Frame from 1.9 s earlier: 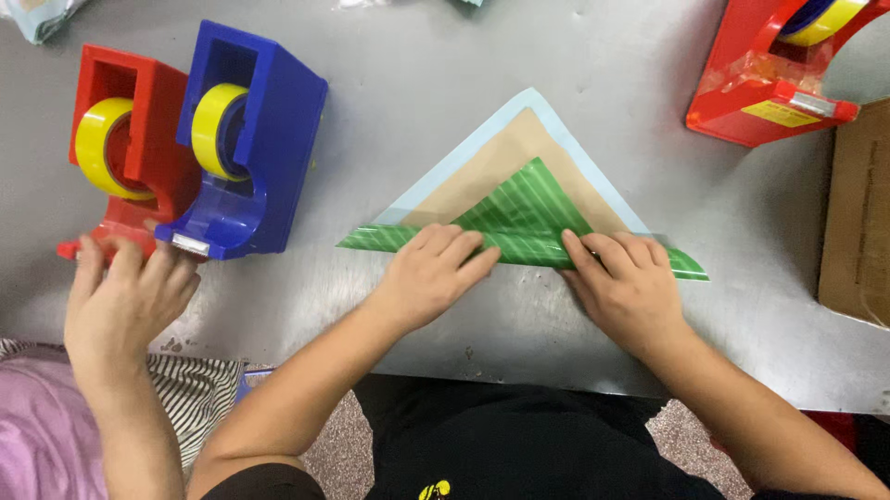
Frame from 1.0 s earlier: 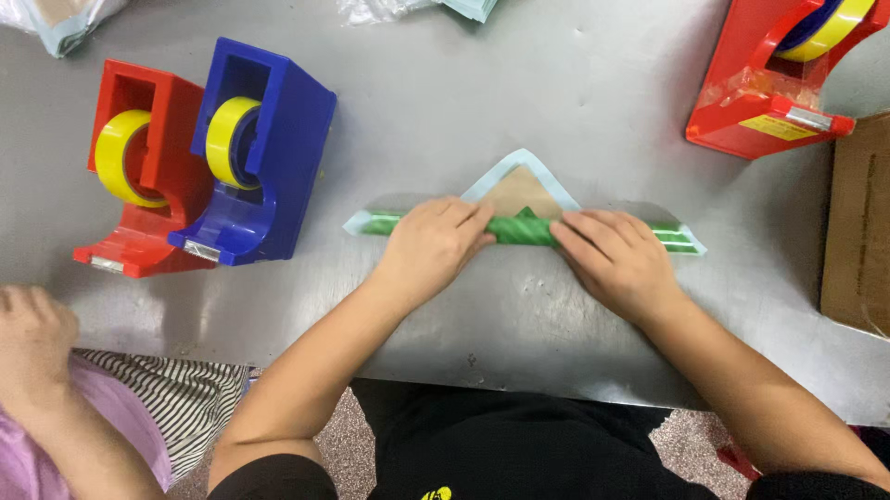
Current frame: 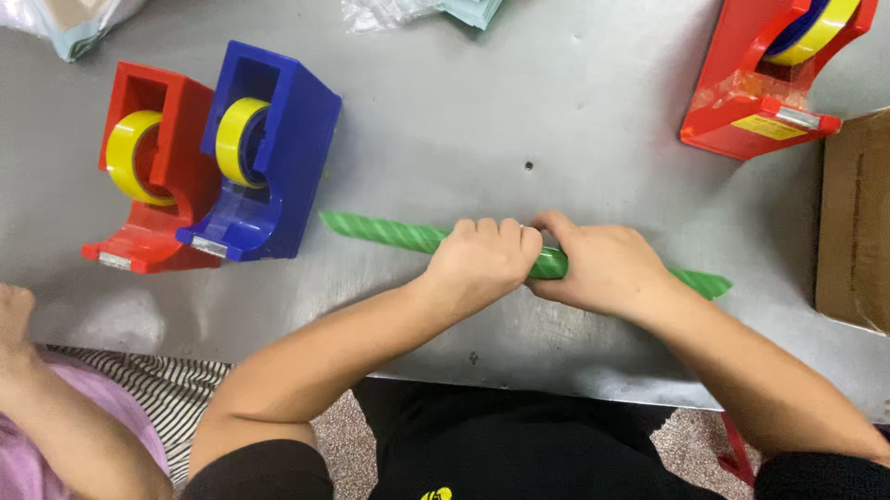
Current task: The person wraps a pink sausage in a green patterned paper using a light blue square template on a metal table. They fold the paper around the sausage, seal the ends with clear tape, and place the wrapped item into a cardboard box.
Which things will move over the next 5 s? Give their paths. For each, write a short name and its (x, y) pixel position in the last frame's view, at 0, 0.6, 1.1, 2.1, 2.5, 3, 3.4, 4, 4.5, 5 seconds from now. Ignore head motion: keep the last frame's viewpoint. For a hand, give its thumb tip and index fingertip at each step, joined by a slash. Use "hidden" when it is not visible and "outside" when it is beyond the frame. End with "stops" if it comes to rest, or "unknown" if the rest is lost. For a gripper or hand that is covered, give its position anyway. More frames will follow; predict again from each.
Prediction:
green patterned paper sausage roll: (535, 258) (508, 295) (449, 236) (492, 240) (527, 253) (541, 248) (558, 282) (515, 303) (519, 370) (529, 240)
left hand: (504, 249)/(507, 244) (500, 294)/(497, 283) (457, 263)/(458, 251) (495, 284)/(494, 252) (488, 260)/(531, 273) (494, 254)/(536, 271) (502, 341)/(522, 274) (487, 358)/(495, 265) (505, 432)/(554, 329) (501, 259)/(545, 226)
right hand: (535, 280)/(541, 234) (595, 287)/(579, 221) (814, 87)/(815, 109) (553, 285)/(554, 295) (518, 301)/(523, 299) (548, 272)/(536, 234) (610, 237)/(566, 249) (565, 225)/(556, 242) (507, 254)/(517, 255) (533, 259)/(543, 197)

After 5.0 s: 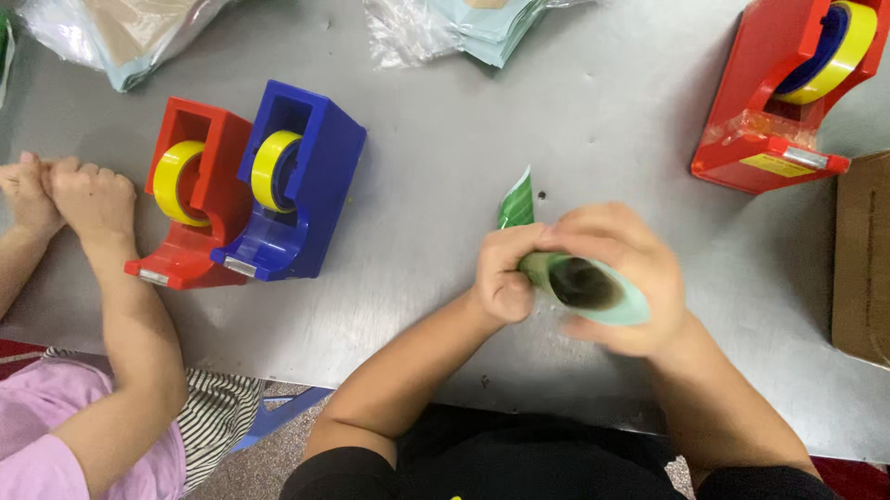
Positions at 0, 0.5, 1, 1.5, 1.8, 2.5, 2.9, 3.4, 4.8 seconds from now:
green patterned paper sausage roll: (545, 267) (542, 252) (543, 258) (531, 247) (542, 249) (554, 283) (514, 255) (544, 273) (536, 259)
left hand: (517, 285)/(561, 252) (536, 272)/(526, 240) (533, 268)/(527, 253) (525, 266)/(515, 258) (529, 268)/(522, 269) (552, 316)/(557, 316) (527, 285)/(537, 286) (555, 311)/(563, 314) (541, 301)/(538, 224)
right hand: (549, 285)/(559, 226) (542, 271)/(552, 246) (543, 269)/(561, 256) (537, 268)/(550, 265) (544, 271)/(558, 274) (578, 227)/(522, 249) (543, 283)/(537, 225) (569, 332)/(534, 270) (549, 313)/(534, 246)

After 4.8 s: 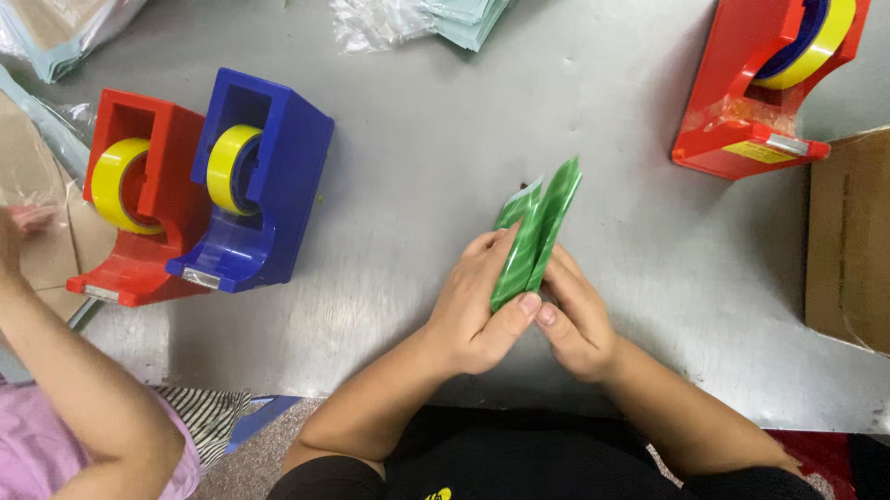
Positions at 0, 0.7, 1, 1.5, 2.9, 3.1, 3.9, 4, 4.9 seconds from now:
green patterned paper sausage roll: (526, 253) (524, 270) (534, 263) (538, 277) (537, 283) (539, 286) (538, 266) (539, 267) (525, 275)
left hand: (532, 298)/(528, 216) (504, 300)/(542, 227) (533, 318)/(564, 301) (551, 328)/(557, 333) (567, 326)/(574, 329) (557, 323)/(568, 316) (544, 291)/(576, 246) (539, 291)/(569, 227) (526, 292)/(533, 205)
right hand: (539, 308)/(521, 238) (538, 307)/(584, 174) (548, 311)/(590, 175) (576, 298)/(541, 283) (570, 299)/(549, 273) (561, 308)/(539, 273) (557, 319)/(575, 305) (556, 312)/(575, 292) (553, 312)/(554, 295)

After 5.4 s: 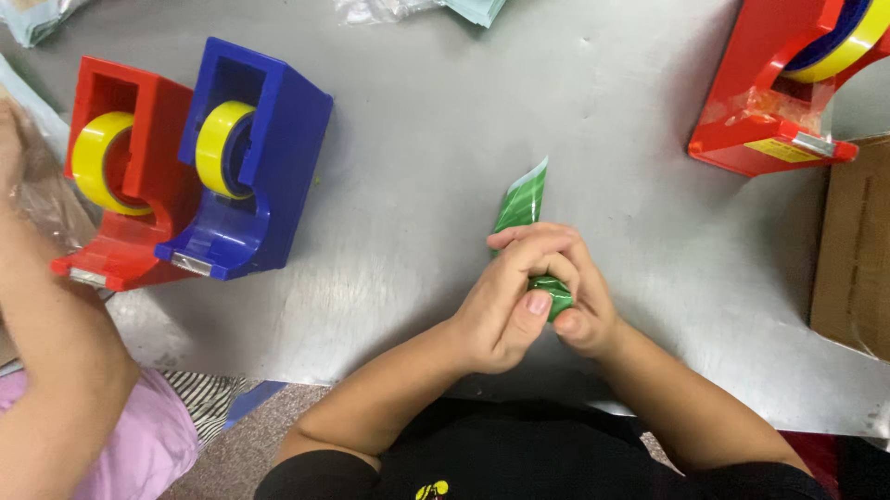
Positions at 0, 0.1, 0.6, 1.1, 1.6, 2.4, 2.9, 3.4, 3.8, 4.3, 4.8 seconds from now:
green patterned paper sausage roll: (534, 261) (536, 259) (525, 255) (527, 255) (532, 256) (525, 274) (526, 274) (523, 267) (519, 246) (524, 241) (557, 293)
strip of clear tape: hidden hidden hidden (847, 124) (753, 224) (583, 213) (557, 305) (555, 319) (542, 274) hidden hidden
left hand: (544, 294)/(566, 236) (545, 292)/(566, 240) (536, 281)/(549, 277) (536, 282)/(550, 275) (538, 284)/(553, 279) (539, 330)/(563, 286) (549, 331)/(556, 247) (536, 304)/(557, 269) (538, 253)/(538, 225) (548, 277)/(534, 247) (563, 325)/(585, 307)
right hand: (567, 324)/(525, 230) (567, 315)/(525, 227) (839, 184)/(833, 153) (875, 151)/(856, 167) (715, 259)/(700, 275) (591, 242)/(573, 241) (590, 340)/(569, 348) (562, 359)/(565, 371) (544, 276)/(562, 281) (584, 277)/(563, 219) (635, 235)/(591, 214)

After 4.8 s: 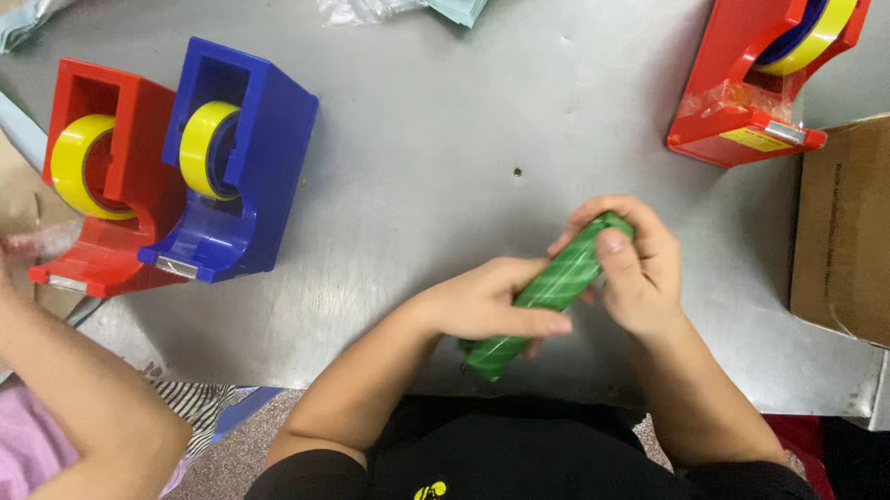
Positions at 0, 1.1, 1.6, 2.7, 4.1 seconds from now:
green patterned paper sausage roll: (551, 289) (551, 284) (531, 253) (556, 270) (544, 302)
left hand: (558, 321)/(578, 302) (567, 319)/(567, 304) (543, 278)/(555, 271) (576, 302)/(588, 260) (540, 297)/(558, 294)
right hand: (627, 230)/(583, 210) (595, 242)/(523, 246) (554, 301)/(535, 248) (579, 297)/(543, 236) (540, 303)/(535, 264)

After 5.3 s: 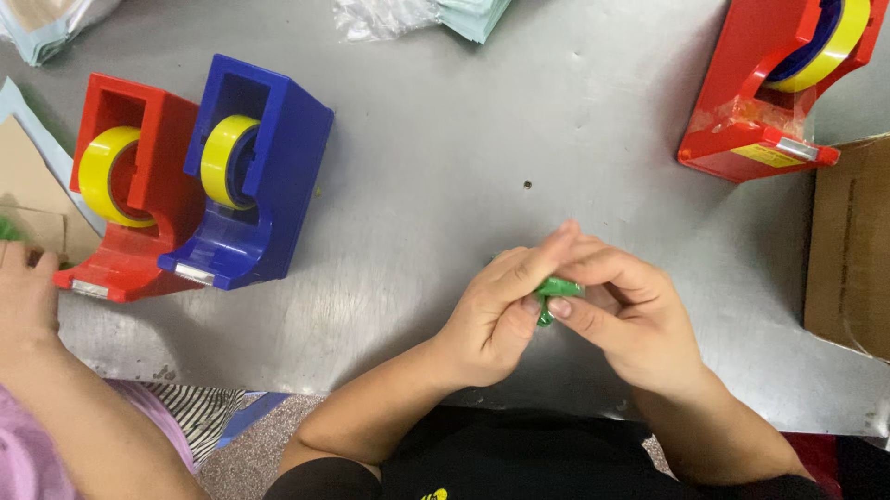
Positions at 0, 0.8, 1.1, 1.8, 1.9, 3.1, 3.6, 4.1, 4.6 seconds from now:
green patterned paper sausage roll: (542, 292) (537, 311) (533, 301) (525, 294) (524, 297) (528, 303) (520, 301) (505, 269) (496, 249)
strip of clear tape: hidden hidden hidden (823, 86) (825, 112) (570, 289) (559, 369) (499, 229) hidden
left hand: (541, 295)/(563, 231) (530, 310)/(560, 271) (531, 318)/(550, 272) (529, 309)/(544, 289) (527, 310)/(541, 289) (558, 340)/(532, 245) (543, 333)/(539, 275) (518, 282)/(515, 239) (531, 273)/(500, 233)
right hand: (563, 309)/(559, 276) (542, 338)/(539, 288) (557, 321)/(541, 267) (841, 107)/(820, 125) (854, 126)/(832, 150) (610, 292)/(587, 308) (582, 359)/(562, 375) (520, 302)/(537, 308) (537, 268)/(548, 241)

